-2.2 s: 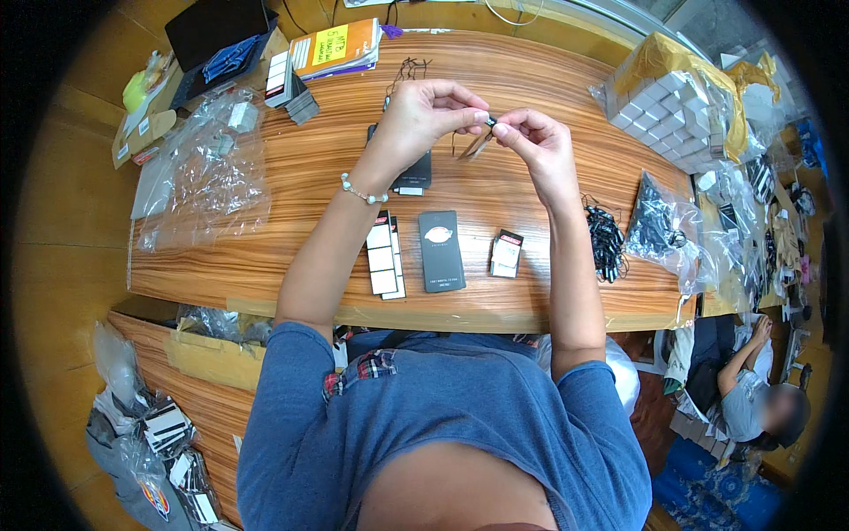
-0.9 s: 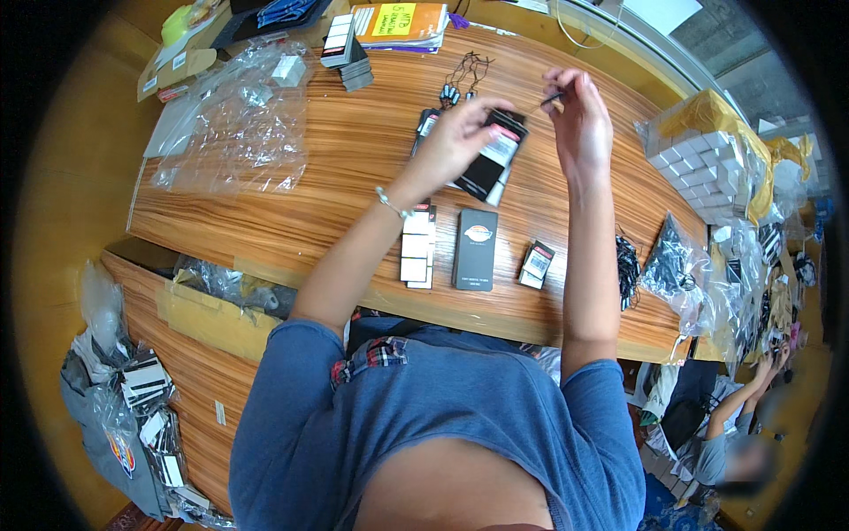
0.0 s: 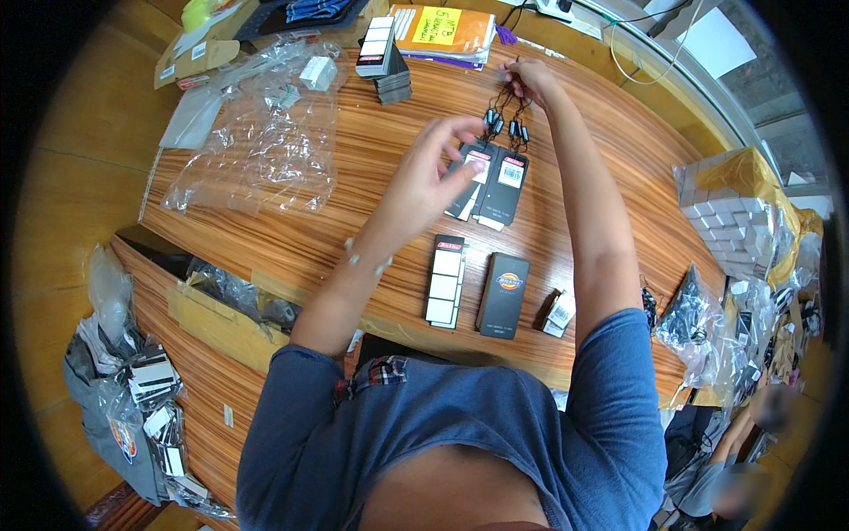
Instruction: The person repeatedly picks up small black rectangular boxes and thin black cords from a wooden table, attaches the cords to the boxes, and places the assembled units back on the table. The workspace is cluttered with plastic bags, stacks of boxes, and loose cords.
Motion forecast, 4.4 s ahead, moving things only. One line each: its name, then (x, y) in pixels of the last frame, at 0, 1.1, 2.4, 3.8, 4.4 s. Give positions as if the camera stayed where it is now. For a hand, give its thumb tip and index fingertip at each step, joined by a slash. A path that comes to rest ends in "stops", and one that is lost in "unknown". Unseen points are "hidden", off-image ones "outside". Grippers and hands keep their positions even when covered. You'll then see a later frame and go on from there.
large black hang tag: (503, 295) (507, 294) (544, 323) (540, 327) (613, 338)
small barcode tag: (557, 313) (566, 309) (553, 311) (550, 315) (623, 340)
left hand: (487, 174)/(488, 145) (510, 290)/(515, 250) (542, 307)/(551, 282) (540, 311)/(550, 289) (619, 333)/(625, 324)
right hand: (509, 62)/(502, 69) (566, 311)/(578, 288) (589, 317)/(600, 303) (654, 342)/(663, 327) (669, 336)/(672, 318)

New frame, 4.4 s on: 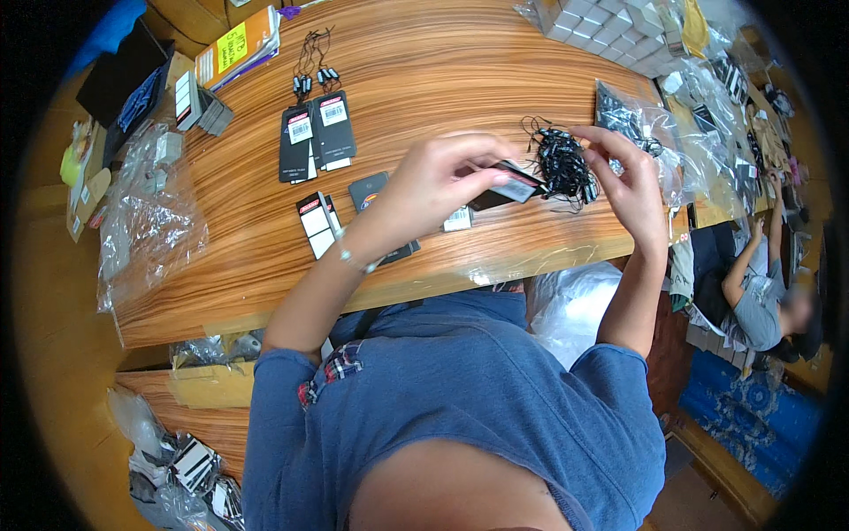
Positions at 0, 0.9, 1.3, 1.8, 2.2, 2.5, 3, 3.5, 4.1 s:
large black hang tag: (501, 189) (479, 199) (412, 132) (393, 127) (392, 134) (391, 135) (391, 106) (399, 110) (399, 107)
small barcode tag: (515, 183) (494, 194) (417, 120) (396, 111) (397, 111) (399, 113) hidden hidden hidden
black cord with plastic seal: (584, 149) (585, 106) (501, 106) (404, 162) (411, 157) (413, 153) (414, 150) (426, 155) (423, 151)
left hand: (504, 179)/(510, 166) (480, 184)/(487, 174) (408, 123)/(407, 102) (392, 111)/(385, 93) (394, 111)/(388, 93) (395, 111)/(392, 97) (396, 110)/(393, 98) (400, 116)/(399, 101) (404, 113)/(395, 101)
right hand: (590, 153)/(579, 132) (609, 108)/(589, 89) (498, 82)/(481, 63) (412, 106)/(415, 97) (418, 99)/(422, 87) (418, 98)/(422, 88) (419, 110)/(415, 95) (424, 107)/(432, 79) (422, 101)/(426, 77)

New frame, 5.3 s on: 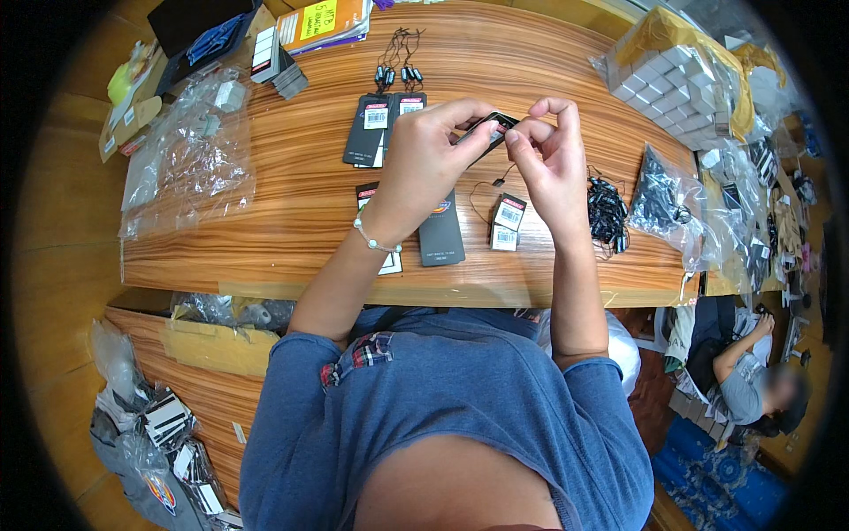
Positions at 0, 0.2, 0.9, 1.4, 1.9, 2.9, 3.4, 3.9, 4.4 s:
large black hang tag: (491, 130) (496, 129) (474, 90) (475, 154) (498, 150) (497, 173) (486, 171) (475, 133) (504, 156)
small barcode tag: hidden hidden hidden (475, 142) (495, 143) hidden hidden hidden hidden
black cord with plastic seal: (500, 181) (502, 177) (520, 136) (520, 102) (540, 116) (487, 151) (501, 138) (511, 107) (526, 104)
long tag with white labels: (377, 219) (377, 219) (377, 219) (377, 219) (372, 226) (466, 130) (490, 110) (486, 107) (481, 104)
left hand: (493, 127)/(489, 116) (494, 134)/(494, 119) (497, 141)/(515, 138) (456, 140)/(458, 109) (374, 217)/(361, 178) (475, 141)/(472, 124) (477, 128)/(484, 115) (468, 121)/(477, 113) (466, 117)/(473, 112)
right hand: (509, 133)/(530, 114) (510, 132)/(530, 113) (530, 124)/(522, 115) (570, 70)/(560, 57) (562, 95)/(567, 74) (495, 122)/(513, 105) (510, 108)/(511, 93) (567, 80)/(553, 77) (590, 73)/(581, 66)

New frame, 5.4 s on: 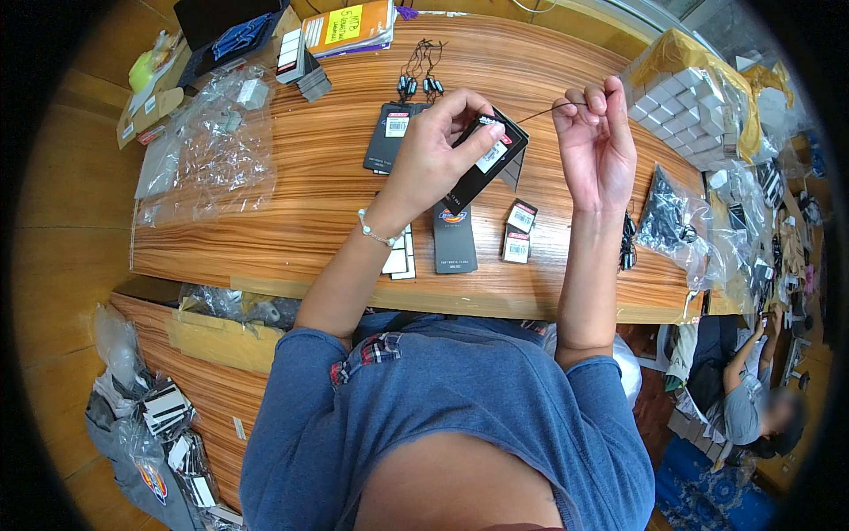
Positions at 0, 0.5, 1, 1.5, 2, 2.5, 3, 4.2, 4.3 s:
large black hang tag: (483, 163) (480, 164) (491, 165) (488, 161) (516, 186) (504, 124) (430, 135) (393, 138) (394, 138)
small barcode tag: (494, 150) (487, 156) (497, 161) hidden hidden hidden (437, 113) (399, 122) (399, 123)
black cord with plastic seal: (541, 113) (505, 122) (507, 131) (501, 134) (506, 106) (525, 59) (453, 60) (409, 82) (408, 84)
long tag with white labels: (513, 167) hidden hidden hidden (484, 172) (495, 114) (400, 145) hidden hidden
left hand: (500, 132)/(493, 121) (493, 117)/(491, 113) (501, 130)/(494, 130) (499, 131)/(498, 134) (502, 103)/(495, 96) (514, 151)/(507, 106) (423, 105)/(435, 92) (381, 179)/(378, 142) (382, 178)/(378, 142)
right hand: (626, 100)/(614, 82) (522, 133)/(529, 106) (517, 139)/(529, 120) (506, 140)/(522, 121) (501, 111)/(489, 113) (536, 76)/(518, 74) (490, 22)/(475, 27) (445, 32)/(440, 35) (450, 35)/(445, 37)

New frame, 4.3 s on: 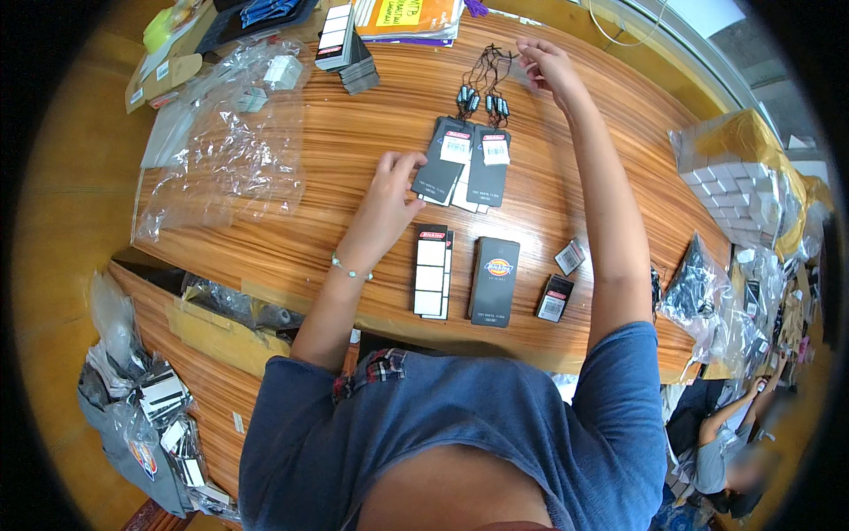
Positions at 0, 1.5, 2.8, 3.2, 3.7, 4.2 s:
large black hang tag: (444, 161) (483, 216) stops
large black hang tag: (495, 281) (494, 293) (516, 349) (551, 347) (645, 313) (618, 374)
small barcode tag: (570, 258) hidden (507, 305) (544, 307) (650, 281) (613, 331)
black cord with plastic seal: hidden hidden hidden (683, 283) (717, 297) (692, 313)
left hand: (424, 202)/(427, 162) (476, 269)/(482, 242) (510, 330)/(516, 299) (552, 335)/(561, 324) (660, 312)/(664, 302) (625, 373)/(634, 364)
right hand: (523, 48)/(516, 48) (598, 292)/(605, 278) (614, 287)/(619, 284) (722, 282)/(714, 277) (757, 295)/(749, 288) (710, 313)/(715, 299)

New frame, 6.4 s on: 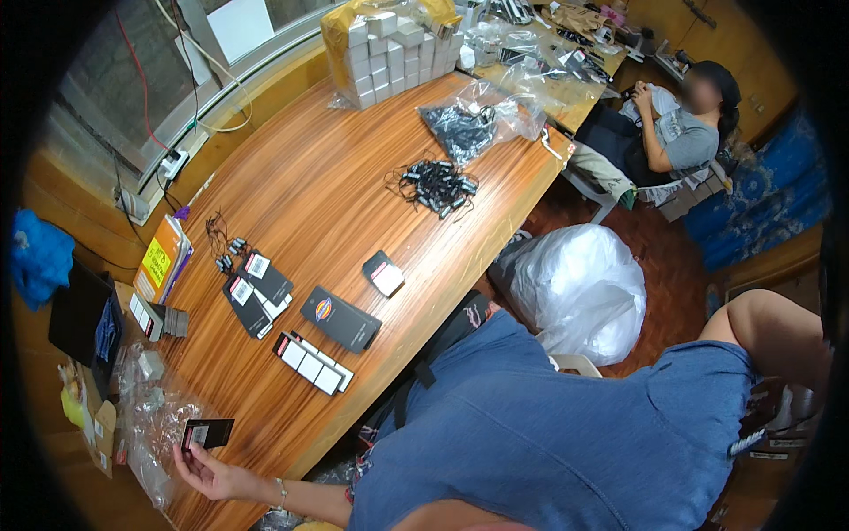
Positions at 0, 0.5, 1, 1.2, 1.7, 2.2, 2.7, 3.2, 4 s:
large black hang tag: (208, 434) (208, 434) (206, 445) (235, 398) (244, 223) (229, 223) (233, 232) (225, 215) (236, 228)
small barcode tag: (196, 434) (196, 434) (194, 448) (216, 398) (233, 203) (224, 206) (225, 217) stops
black cord with plastic seal: hidden hidden (739, 371) (630, 320) (288, 200) (272, 219) (271, 234) stops
left hand: (189, 446)/(174, 443) (188, 447)/(172, 443) (188, 455)/(172, 455) (201, 404)/(177, 400) (229, 203)/(211, 187) (217, 208)/(204, 191) (220, 216)/(212, 198) (227, 217)/(220, 202) (229, 215)/(221, 198)

